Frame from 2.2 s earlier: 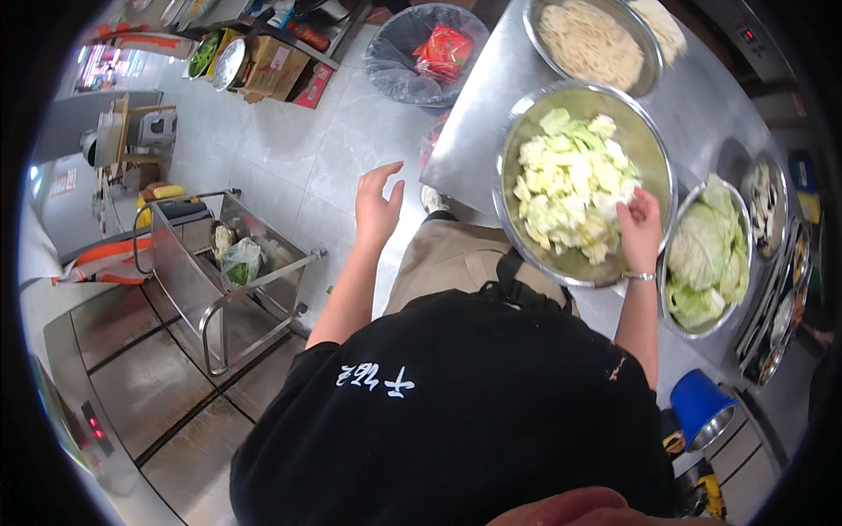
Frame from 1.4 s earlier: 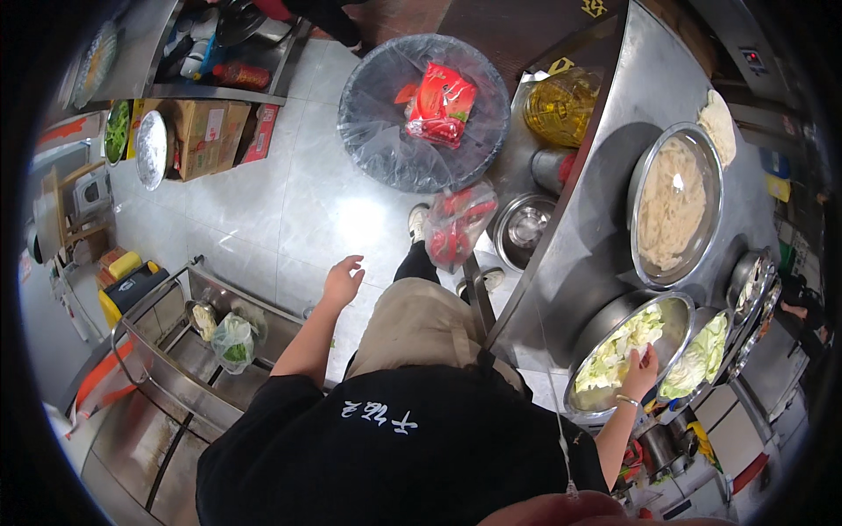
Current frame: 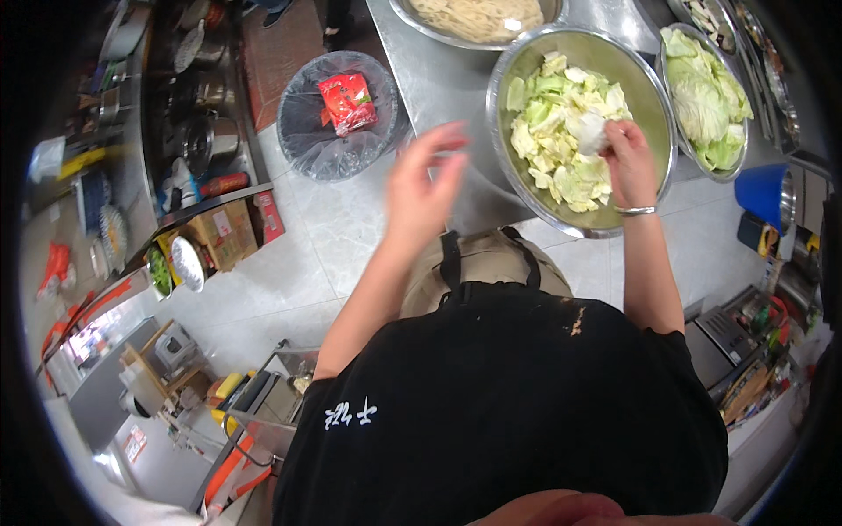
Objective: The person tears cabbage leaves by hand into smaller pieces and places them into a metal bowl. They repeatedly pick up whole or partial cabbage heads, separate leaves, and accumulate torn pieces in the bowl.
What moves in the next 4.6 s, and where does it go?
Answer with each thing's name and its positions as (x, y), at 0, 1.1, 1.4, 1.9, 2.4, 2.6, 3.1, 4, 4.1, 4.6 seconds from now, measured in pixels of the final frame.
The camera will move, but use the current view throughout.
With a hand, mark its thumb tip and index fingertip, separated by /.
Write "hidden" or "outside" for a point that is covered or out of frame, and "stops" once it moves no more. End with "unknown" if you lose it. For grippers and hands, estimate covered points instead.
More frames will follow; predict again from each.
half cabbage head: (733, 116) (733, 116) (714, 132) (709, 101) (704, 80) (711, 81) (732, 88) (622, 123) (616, 125) (601, 139)
left hand: (459, 161)/(454, 131) (553, 146)/(552, 122) (556, 169)/(558, 146) (562, 206)/(558, 186) (536, 242)/(528, 222) (528, 246)/(518, 228) (512, 246)/(507, 228) (628, 171)/(552, 118) (622, 175)/(546, 121) (605, 200)/(538, 133)
right hand: (609, 123)/(610, 123) (680, 132)/(695, 112) (715, 96)/(736, 73) (712, 88)/(719, 66) (709, 91)/(714, 48) (712, 92)/(713, 49) (740, 102)/(748, 79) (639, 171)/(640, 92) (628, 173)/(633, 89) (639, 165)/(607, 104)

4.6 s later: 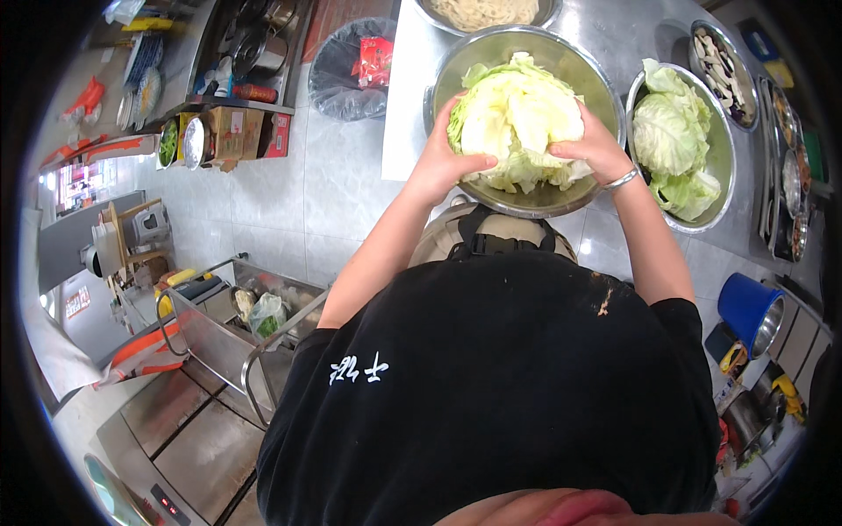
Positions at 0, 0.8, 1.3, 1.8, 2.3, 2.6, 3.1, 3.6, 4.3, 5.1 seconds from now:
half cabbage head: (516, 114) (471, 110) (503, 122) (499, 136) (503, 112) (499, 113) (497, 110) (506, 105) (495, 93) (493, 114)
chunk of layered cabbage leaves: hidden (553, 120) (586, 109) stops
left hand: (499, 163)/(465, 99) (449, 146)/(447, 91) (488, 138)/(476, 99) (486, 148)/(476, 119) (513, 135)/(493, 92) (509, 138)/(488, 98) (503, 137)/(480, 99) (509, 136)/(489, 94) (513, 103)/(474, 84) (501, 129)/(470, 103)
right hand: (547, 145)/(546, 97) (583, 134)/(570, 75) (510, 101)/(513, 91) (512, 102)/(501, 105) (528, 88)/(532, 91) (521, 77)/(518, 93) (515, 67)/(507, 83) (517, 57)/(514, 75) (521, 73)/(519, 77) (507, 78)/(504, 98)

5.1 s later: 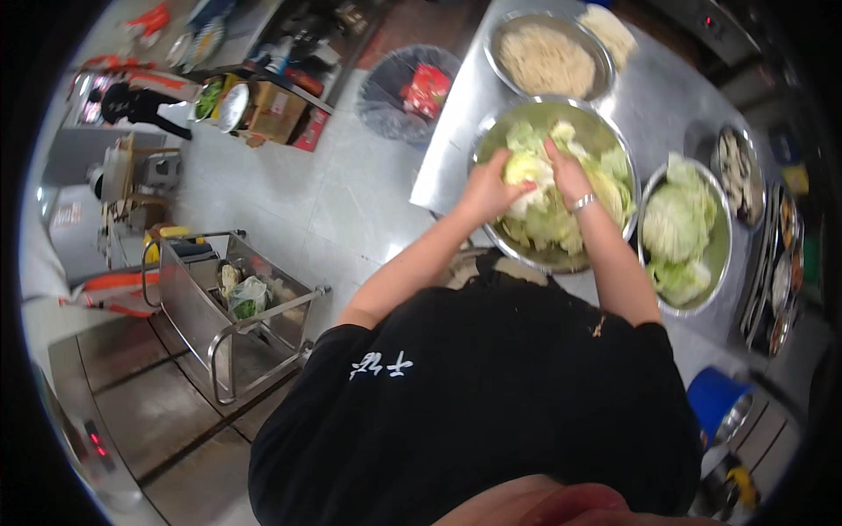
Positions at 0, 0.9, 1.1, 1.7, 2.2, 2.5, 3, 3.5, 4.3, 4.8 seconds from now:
half cabbage head: (529, 172) (525, 164) (531, 163) (526, 163) (526, 170) (523, 172) (535, 162) (543, 187) (533, 166) (534, 191)
left hand: (532, 187)/(511, 157) (536, 158)/(519, 142) (536, 155)/(526, 133) (528, 159)/(526, 144) (531, 177)/(517, 149) (532, 183)/(509, 149) (544, 186)/(516, 153) (545, 213)/(536, 177) (542, 168)/(521, 154) (544, 195)/(530, 176)
right hand: (548, 143)/(539, 160) (545, 159)/(547, 147) (552, 159)/(551, 146) (554, 155)/(545, 148) (552, 157)/(540, 162) (549, 160)/(554, 159) (540, 150)/(556, 159) (557, 146)/(549, 174) (546, 151)/(553, 155) (554, 156)/(539, 186)

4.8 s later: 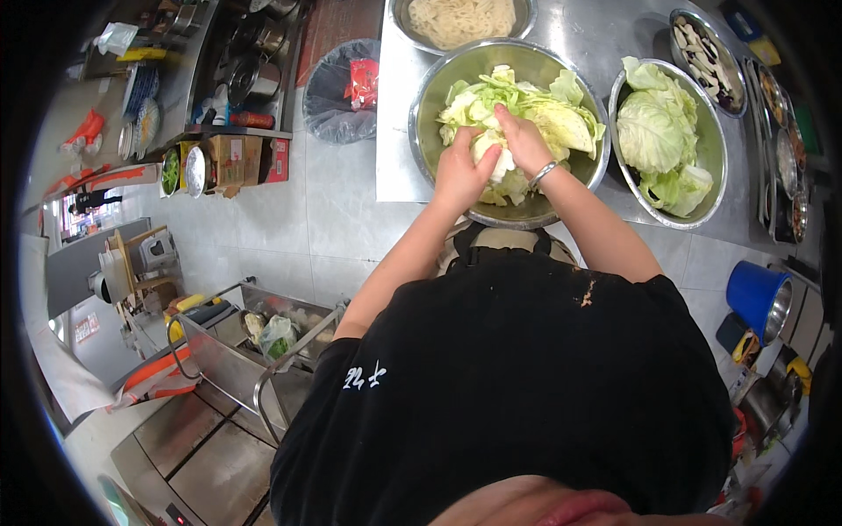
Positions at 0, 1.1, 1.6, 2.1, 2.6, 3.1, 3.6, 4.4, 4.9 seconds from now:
half cabbage head: (489, 147) (475, 131) (476, 138) (472, 147) (439, 126) hidden hidden hidden hidden
chunk of layered cabbage leaves: (560, 125) (560, 125) (560, 125) (560, 125) (560, 125) (556, 126) (557, 101) (500, 129) (555, 105)
left hand: (498, 149)/(479, 133) (470, 129)/(450, 126) (469, 130)/(472, 138) (478, 138)/(474, 143) (447, 118)/(430, 114) (478, 151)/(464, 117) (520, 140)/(512, 119) (501, 141)/(492, 124) (474, 143)/(442, 113)
right hand: (496, 104)/(495, 140) (505, 104)/(526, 99) (478, 133)/(488, 136) (483, 129)/(476, 143) (505, 133)/(515, 123) (561, 143)/(570, 97) (559, 134)/(586, 94) (520, 118)/(524, 111) (563, 102)/(571, 90)

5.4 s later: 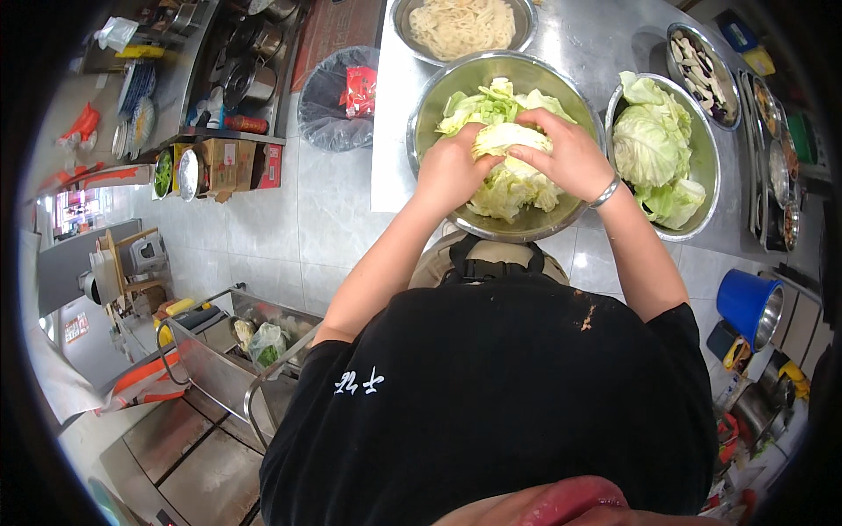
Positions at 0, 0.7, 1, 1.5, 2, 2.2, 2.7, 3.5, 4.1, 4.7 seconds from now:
chunk of layered cabbage leaves: (510, 142) (555, 129) (513, 132) (495, 142) (506, 147) (483, 146) (504, 158) (518, 162) (500, 140) (499, 144)
left hand: (499, 161)/(479, 128) (455, 134)/(452, 130) (498, 145)/(480, 132) (512, 162)/(482, 130) (512, 166)/(474, 128) (493, 158)/(458, 130) (504, 169)/(484, 134) (529, 194)/(510, 134) (513, 160)/(477, 114) (502, 135)/(488, 120)
right hand: (516, 148)/(524, 125) (586, 116)/(565, 113) (544, 122)/(530, 125) (502, 144)/(512, 130) (556, 103)/(530, 123) (546, 107)/(557, 115) (511, 125)/(511, 124) (517, 111)/(521, 124) (539, 116)/(538, 99) (511, 124)/(519, 119)

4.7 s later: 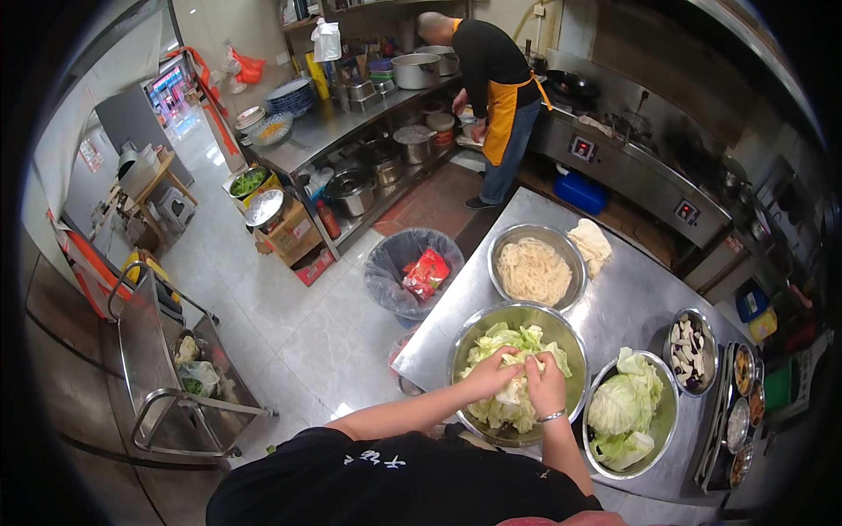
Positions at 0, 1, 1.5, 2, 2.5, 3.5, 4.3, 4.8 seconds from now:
chunk of layered cabbage leaves: (517, 370) (517, 376) (520, 384) (553, 377) (542, 374) hidden hidden hidden
torn cabbage leaves: hidden hidden hidden hidden hidden hidden (481, 365) (501, 372)
left hand: (520, 365)/(515, 352) (515, 357)/(508, 353) (516, 367)/(515, 362) (492, 342)/(490, 341) (519, 371)/(519, 349) (483, 365)/(491, 341) (475, 362)/(480, 349) (500, 366)/(498, 353)
right hand: (530, 360)/(537, 359) (525, 366)/(529, 367) (529, 367)/(517, 380) (550, 373)/(555, 368) (537, 378)/(550, 368) (516, 389)/(525, 377) (474, 391)/(485, 366) (515, 366)/(508, 361)

